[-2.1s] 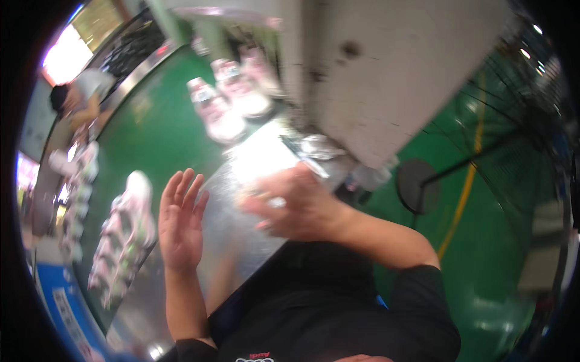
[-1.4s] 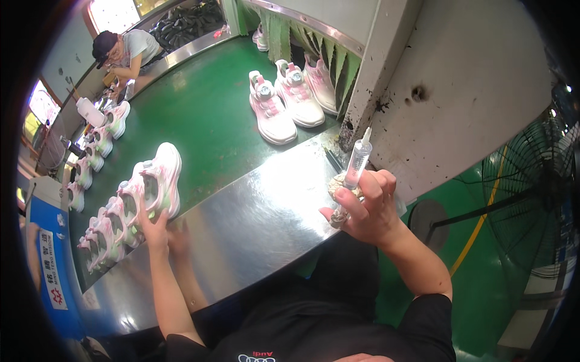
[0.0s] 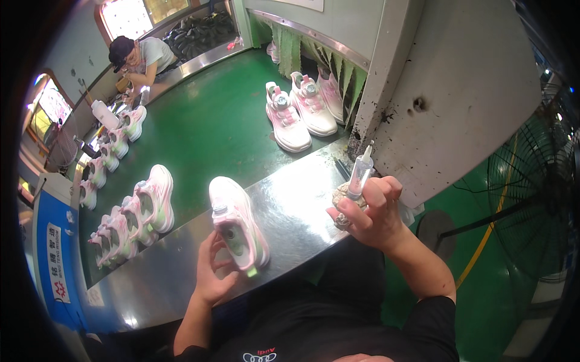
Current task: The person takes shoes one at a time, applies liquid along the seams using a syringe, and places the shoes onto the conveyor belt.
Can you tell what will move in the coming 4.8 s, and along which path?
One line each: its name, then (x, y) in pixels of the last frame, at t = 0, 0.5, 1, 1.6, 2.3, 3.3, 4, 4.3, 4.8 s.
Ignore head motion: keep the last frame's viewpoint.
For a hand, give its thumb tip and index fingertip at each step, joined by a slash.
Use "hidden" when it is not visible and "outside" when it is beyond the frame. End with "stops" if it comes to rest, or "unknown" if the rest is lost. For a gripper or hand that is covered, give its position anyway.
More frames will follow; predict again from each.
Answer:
clear syringe with padded grips: (357, 181) (364, 190) (362, 192) (340, 231) (351, 214) (299, 218) (277, 234) (280, 235) (287, 238)
pink and white sneaker: (237, 222) (237, 224) (237, 224) (237, 228) (222, 241) (244, 244) (253, 252) (250, 253) (244, 253)
left hand: (238, 272)/(212, 229) (211, 240)/(204, 210) (204, 230)/(201, 208) (210, 181)/(217, 188) (179, 211)/(195, 199) (216, 236)/(214, 203) (228, 256)/(225, 218) (224, 254)/(223, 216) (219, 251)/(216, 212)
right hand: (339, 204)/(339, 202) (347, 206)/(345, 212) (353, 206)/(346, 215) (339, 277)/(339, 221) (394, 213)/(347, 204) (396, 231)/(293, 200) (368, 243)/(269, 221) (368, 246)/(272, 221) unknown

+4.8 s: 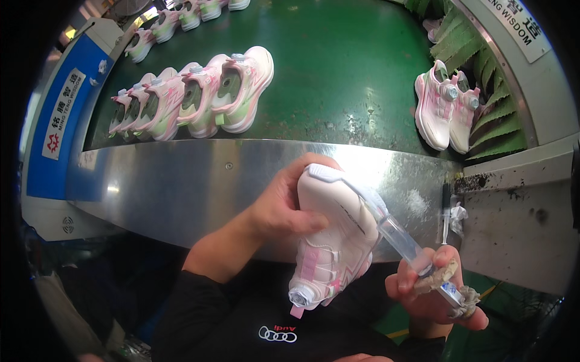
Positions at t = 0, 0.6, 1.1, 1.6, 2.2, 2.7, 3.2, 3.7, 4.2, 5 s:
clear syringe with padded grips: (415, 263) (406, 260) (392, 276) (388, 299) (385, 302) (380, 296) (373, 284) (362, 291) (364, 301) (416, 343)
pink and white sneaker: (333, 235) (325, 212) (318, 204) (320, 208) (306, 214) (296, 219) (273, 221) (270, 233) (292, 234) (328, 232)
left hand: (322, 231)/(337, 171) (308, 175)/(327, 148) (297, 151)/(324, 147) (294, 141)/(328, 144) unknown

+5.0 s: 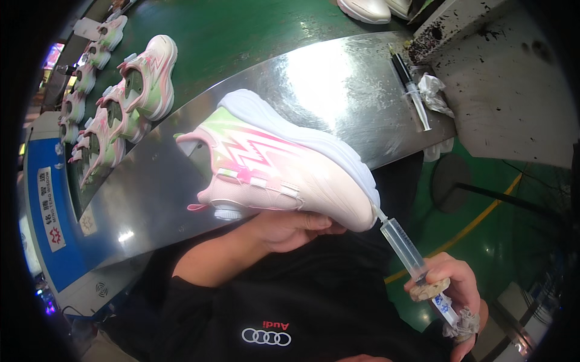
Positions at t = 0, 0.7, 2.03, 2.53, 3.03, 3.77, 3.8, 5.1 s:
clear syringe with padded grips: (420, 274) (413, 270) (378, 261) (377, 261) (393, 258) (416, 252) (417, 239) (368, 129)
pink and white sneaker: (276, 163) (296, 154) (294, 135) (295, 134) (288, 142) (276, 156) (268, 162) outside
left hand: (327, 224)/(345, 192) (336, 195)/(350, 169) (344, 180)/(363, 160) (346, 178)/(362, 160) unknown
right hand: (456, 359)/(419, 280) outside/(418, 280) (345, 314)/(374, 274) (345, 311)/(373, 272) unknown

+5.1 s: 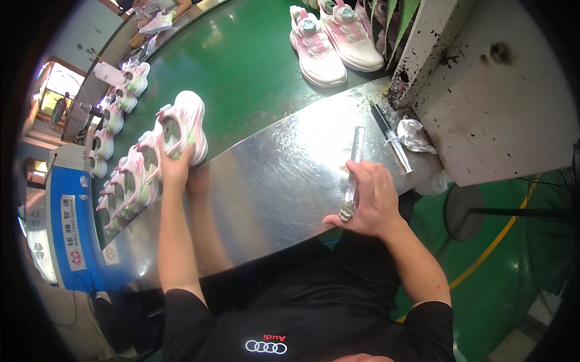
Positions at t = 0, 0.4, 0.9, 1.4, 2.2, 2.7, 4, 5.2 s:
clear syringe with padded grips: (353, 176) (356, 175) (359, 187) (378, 186) (297, 221) (293, 224) (317, 226) (330, 248)
pink and white sneaker: (184, 129) (194, 165) (226, 193) (246, 186) (199, 225) (195, 226) (223, 195) (234, 207)
left hand: (190, 146)/(165, 133) (177, 200)/(161, 180) (185, 167)/(191, 154) (220, 158)/(220, 136) (235, 230)/(218, 177) (228, 230)/(216, 178) (185, 175)/(204, 148) (181, 166)/(201, 154)
right hand: (329, 217)/(351, 164) (331, 217)/(356, 161) (352, 238)/(365, 165) (417, 247)/(383, 163) (408, 261)/(288, 212) (417, 274)/(281, 212) (400, 269)/(318, 214) (393, 292)/(331, 241)

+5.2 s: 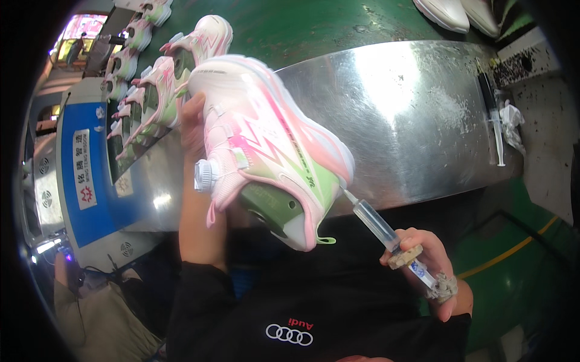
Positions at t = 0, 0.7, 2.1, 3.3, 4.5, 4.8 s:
clear syringe with padded grips: (397, 247) (364, 234) (421, 343) (409, 309) (450, 153) (455, 145)
pink and white sneaker: (270, 152) (260, 173) (317, 197) (340, 163) (304, 150) outside
left hand: (198, 93)/(231, 76) (198, 198)/(203, 168) (343, 264)/(373, 230) (386, 223)/(413, 200) (288, 234)/(309, 168) (383, 55)/(386, 53)
right hand: (446, 324)/(402, 239) (387, 322)/(361, 225) outside/(417, 351) (361, 355)/(394, 323) (406, 191)/(458, 136) (409, 191)/(460, 135)

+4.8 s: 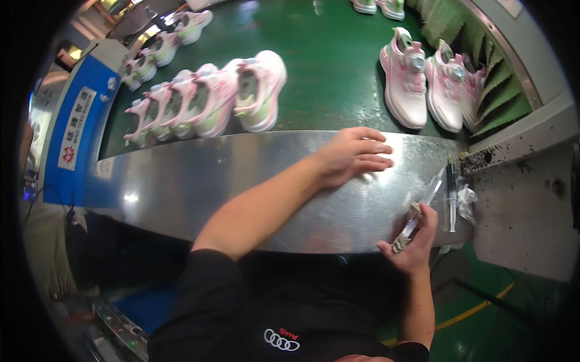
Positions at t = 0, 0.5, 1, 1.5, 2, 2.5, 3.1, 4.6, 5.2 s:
clear syringe with padded grips: (418, 213) (413, 215) (410, 217) (408, 240) (433, 254) (386, 262) (380, 262) (373, 283) (370, 283)
pink and white sneaker: (260, 91) (263, 91) (279, 167) (285, 165) (293, 201) (272, 217) (265, 214) (289, 185) (286, 192)
left hand: (382, 143)/(383, 140) (265, 108)/(243, 76) (258, 229)/(237, 173) (275, 111)/(270, 125) (283, 177)/(297, 130) (283, 227)/(299, 168) (277, 225)/(294, 164) (247, 135)/(281, 127) (245, 131)/(268, 124)
right hand: (378, 243)/(422, 205) (375, 242)/(419, 206) (372, 246)/(415, 205) (387, 279)/(420, 217) (469, 335)/(441, 229) (471, 336)/(397, 256) (461, 348)/(392, 253) (422, 341)/(378, 277) (408, 344)/(373, 278)

